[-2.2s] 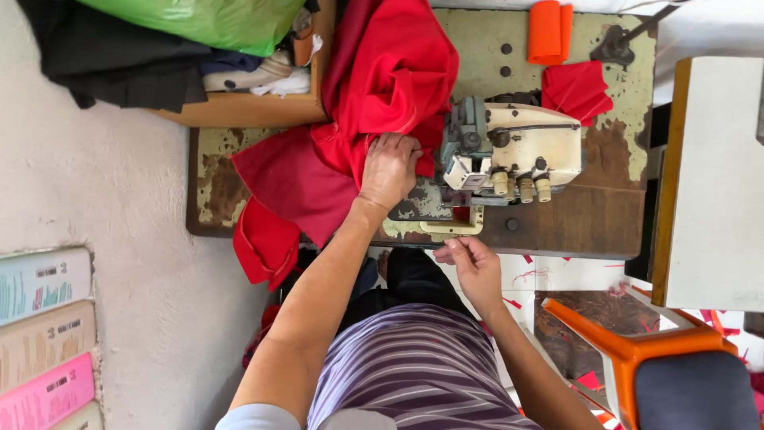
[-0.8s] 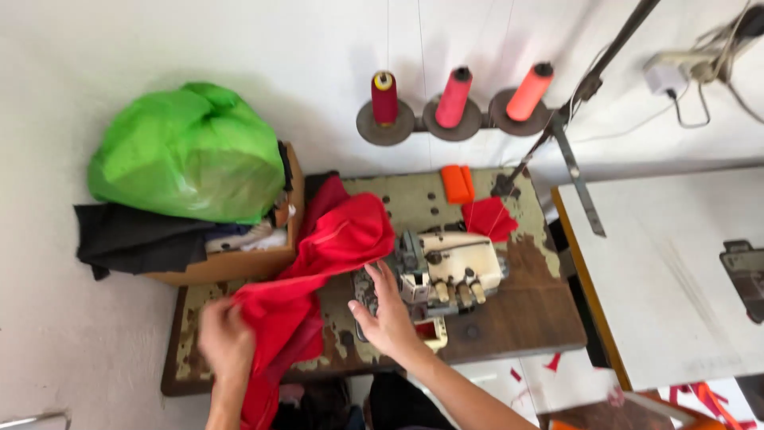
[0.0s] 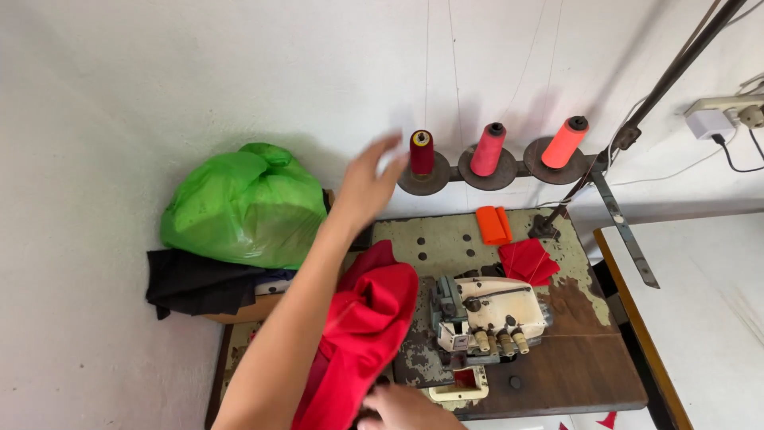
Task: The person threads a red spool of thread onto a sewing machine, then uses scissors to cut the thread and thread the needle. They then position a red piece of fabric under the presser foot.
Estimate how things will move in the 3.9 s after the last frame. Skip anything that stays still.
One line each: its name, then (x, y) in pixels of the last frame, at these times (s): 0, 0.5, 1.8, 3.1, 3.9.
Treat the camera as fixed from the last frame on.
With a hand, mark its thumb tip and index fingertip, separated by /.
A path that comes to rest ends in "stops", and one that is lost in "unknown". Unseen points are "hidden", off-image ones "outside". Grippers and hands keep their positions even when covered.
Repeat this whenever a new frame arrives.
dark red thread spool: (421, 154) (424, 143) (380, 126) (424, 144) (428, 157)
left hand: (406, 163)/(398, 139) (398, 79)/(421, 92) (375, 107)/(372, 129) (411, 149)/(428, 152) (392, 258)/(381, 238)
right hand: outside/(365, 413) outside/(478, 428) (461, 424)/(461, 411) outside outside/(491, 428)

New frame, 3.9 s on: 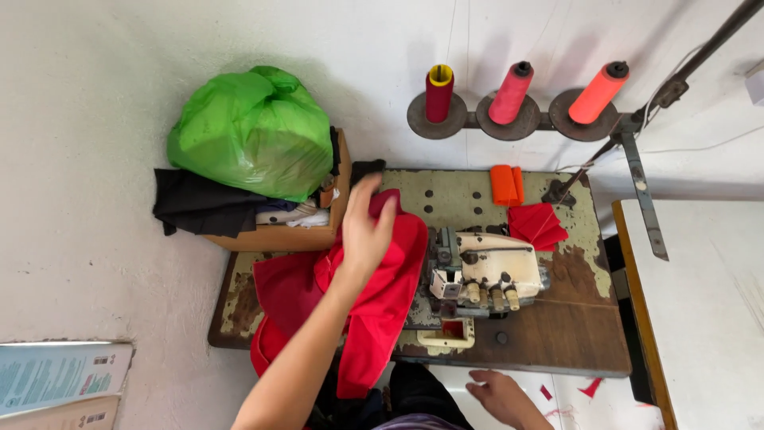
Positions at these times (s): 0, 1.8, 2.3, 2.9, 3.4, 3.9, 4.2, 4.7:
dark red thread spool: (438, 94) (443, 45) (396, 48) (378, 116) (354, 185) (372, 233) (378, 242) (385, 250)
left hand: (389, 200)/(380, 179) (456, 54)/(440, 37) (410, 34)/(399, 31) (362, 113)/(370, 87) (363, 202)/(344, 159) (361, 247)/(340, 204) (334, 262)/(325, 227) (337, 258)/(332, 234)

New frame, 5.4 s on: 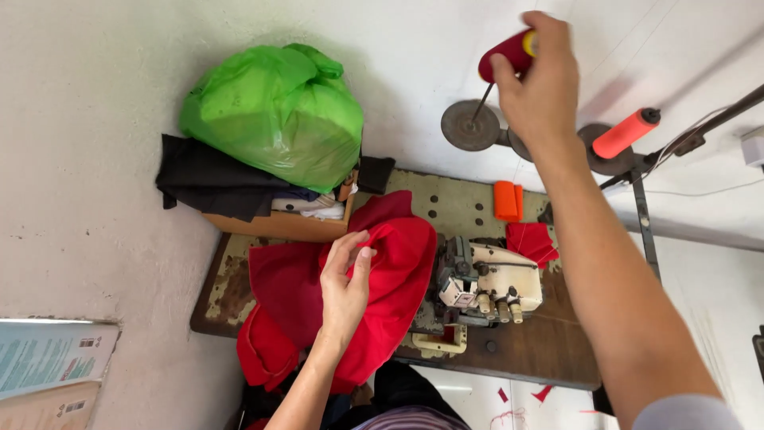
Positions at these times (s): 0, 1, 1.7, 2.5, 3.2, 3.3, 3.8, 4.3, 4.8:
red fabric garment: (358, 293) (346, 287) (285, 283) (288, 333) stops
dark red thread spool: (509, 56) (478, 107) hidden hidden hidden hidden hidden hidden hidden
left hand: (365, 252)/(368, 237) (345, 305)/(343, 291) (279, 264)/(248, 243) (316, 325)/(321, 333) (326, 335)/(316, 313) (362, 336)/(361, 326) (430, 316)/(418, 303) (435, 325)/(423, 311) (435, 321)/(424, 305)
right hand: (499, 65)/(523, 25) (462, 138)/(500, 92) (470, 410)/(472, 385) (365, 310)/(363, 324) (400, 415)/(369, 379) (448, 417)/(427, 391) (569, 304)/(564, 292) (551, 347)/(548, 335) (544, 259)/(541, 248)

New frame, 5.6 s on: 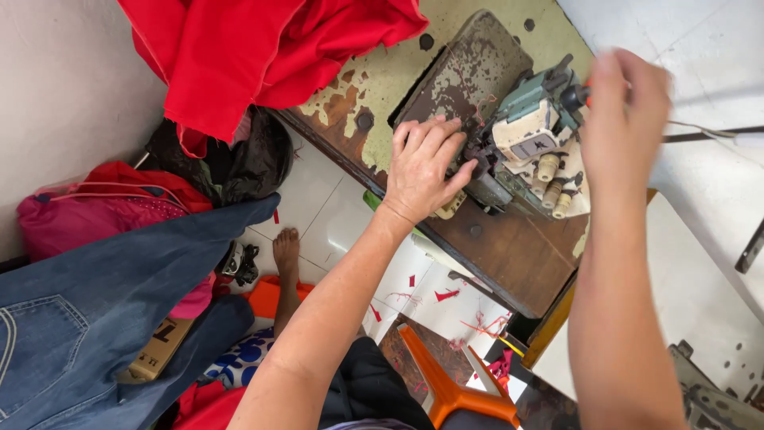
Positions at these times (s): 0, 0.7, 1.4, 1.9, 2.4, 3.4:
cream hinged sewing machine cover: (526, 136) (534, 133) (498, 102) stops
left hand: (476, 160)/(462, 140) (534, 160)/(523, 106) (485, 118)/(477, 99) (520, 142)/(516, 127) (528, 130)/(530, 129) (419, 234)/(422, 242)
right hand: (605, 69)/(595, 70) (576, 29)/(554, 57) (597, 14)/(546, 57) (585, 21)/(547, 64) (581, 23)/(549, 69) (541, 185)/(536, 182)

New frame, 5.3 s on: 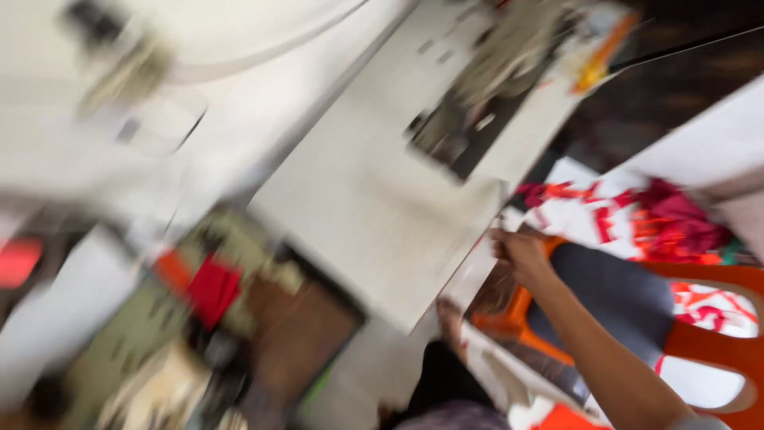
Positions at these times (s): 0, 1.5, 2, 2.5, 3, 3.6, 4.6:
metal scissors: (500, 213) (424, 248) (437, 189) stops
metal tweezers: hidden hidden hidden hidden hidden (298, 386) outside
right hand: (495, 232)/(496, 239) (421, 283)/(429, 285) (621, 60)/(620, 61) (656, 27)/(649, 31) (524, 180)/(516, 183) (287, 390)/(285, 380) outside

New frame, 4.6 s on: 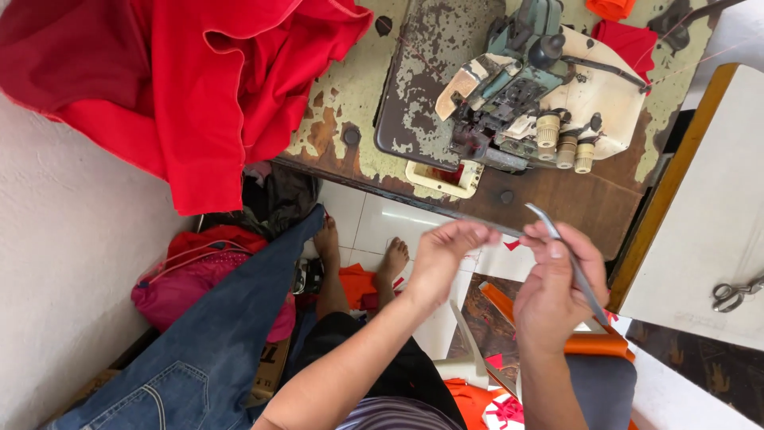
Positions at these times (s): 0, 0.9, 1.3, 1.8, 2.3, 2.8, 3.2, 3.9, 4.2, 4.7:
metal tweezers: (568, 260) (510, 246) (514, 243) (497, 246) (494, 212) (478, 182) (477, 179) (490, 211) (586, 279) outside
left hand: (484, 228)/(491, 227) (465, 201)/(472, 191) (464, 190)/(476, 179) (471, 176)/(471, 179) (433, 179)/(444, 164) (463, 158)/(474, 141) (464, 157)/(475, 140) (455, 161)/(466, 145) (466, 159)/(460, 133) (471, 147)/(460, 148)
right hand: (559, 243)/(562, 226) (487, 222)/(494, 208) (493, 216)/(493, 205) (483, 216)/(486, 208) (491, 180)/(493, 173) (480, 145)/(484, 138) (477, 144)/(482, 137) (494, 177)/(495, 164) (586, 234)/(581, 191) outside/(526, 26)

